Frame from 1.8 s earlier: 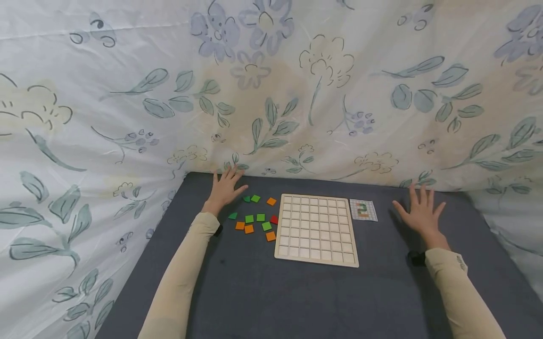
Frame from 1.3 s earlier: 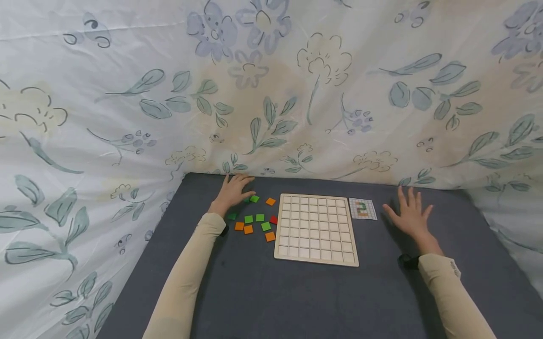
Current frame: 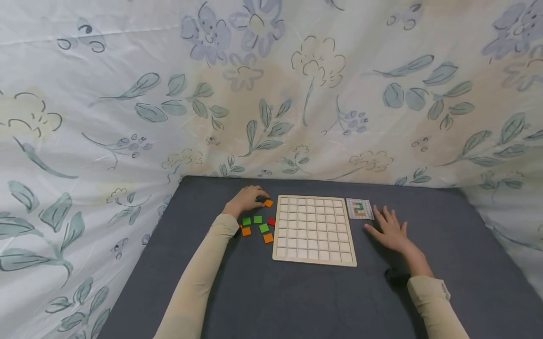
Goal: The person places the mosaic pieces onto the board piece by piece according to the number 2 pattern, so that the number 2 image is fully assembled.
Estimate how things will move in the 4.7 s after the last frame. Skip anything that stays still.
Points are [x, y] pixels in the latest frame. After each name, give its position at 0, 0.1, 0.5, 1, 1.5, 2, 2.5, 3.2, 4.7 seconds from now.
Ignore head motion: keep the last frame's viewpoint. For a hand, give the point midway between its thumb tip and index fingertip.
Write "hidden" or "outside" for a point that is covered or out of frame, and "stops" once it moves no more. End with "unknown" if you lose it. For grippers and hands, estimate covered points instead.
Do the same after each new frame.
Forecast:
orange square tile: [268, 203] [268, 203] [268, 203] [269, 202] [277, 201] [286, 203] [293, 205] [299, 208] [302, 209]
left hand: [269, 203] [269, 203] [268, 204] [269, 203] [278, 202] [286, 205] [293, 206] [300, 209] [301, 209]

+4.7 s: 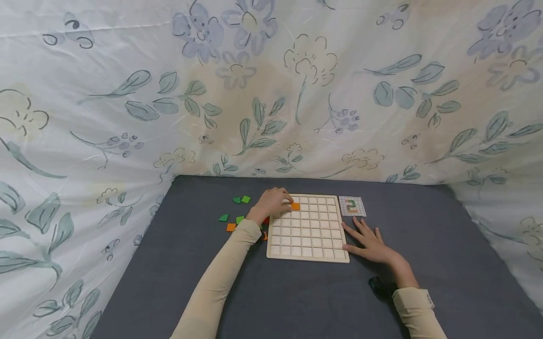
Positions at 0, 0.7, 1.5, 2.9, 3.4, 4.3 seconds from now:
light green square tile: [245, 199] [245, 199] [245, 199] [245, 199] [247, 201] [258, 198]
left hand: [295, 207] [283, 203] [265, 201] [248, 200] [247, 201] [259, 199]

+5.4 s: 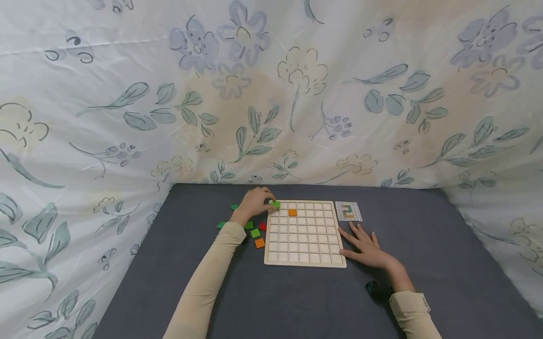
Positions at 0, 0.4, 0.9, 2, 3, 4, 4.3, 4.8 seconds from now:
light green square tile: [276, 204] [285, 205] [294, 209] [302, 212] stops
left hand: [277, 206] [287, 207] [295, 209] [303, 213] [300, 212] [280, 209] [274, 209] [259, 209]

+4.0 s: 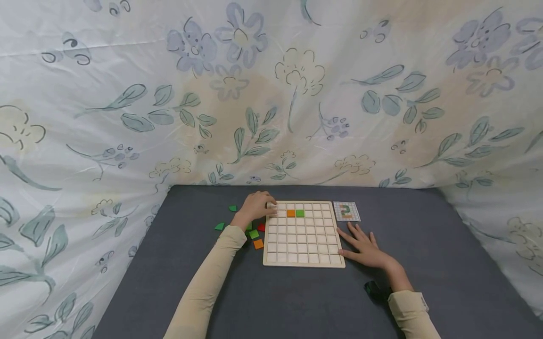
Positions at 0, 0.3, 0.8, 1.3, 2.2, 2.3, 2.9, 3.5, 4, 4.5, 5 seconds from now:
dark green angled tile: [232, 208] [232, 208] [232, 208] [232, 208] [232, 208] [232, 208] [233, 209] [236, 211] [237, 211] [241, 208] [249, 207]
left hand: [278, 209] [272, 210] [258, 209] [247, 208] [234, 208] [233, 208] [231, 212] [234, 212] [236, 211] [240, 211] [248, 210]

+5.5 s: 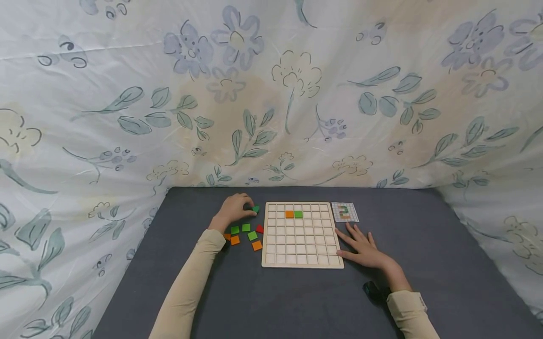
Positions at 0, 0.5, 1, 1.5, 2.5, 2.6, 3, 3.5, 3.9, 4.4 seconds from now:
dark green angled tile: [256, 209] [265, 208] [275, 209] [284, 209] [297, 214] [298, 214] [300, 214] [299, 216] [301, 215] [304, 216]
left hand: [256, 213] [265, 212] [276, 212] [285, 213] [298, 218] [299, 219] [301, 220] [301, 217] [304, 217] [306, 216]

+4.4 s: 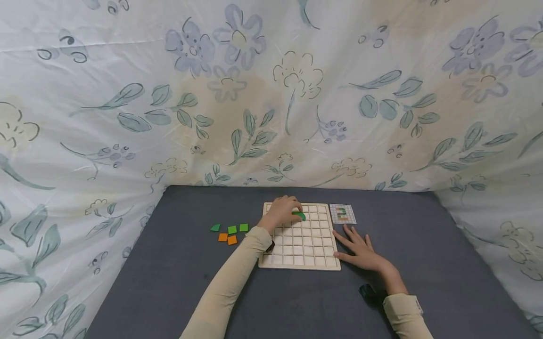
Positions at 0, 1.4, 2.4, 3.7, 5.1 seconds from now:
left hand: [305, 217] [305, 217] [306, 217] [294, 217] [265, 219]

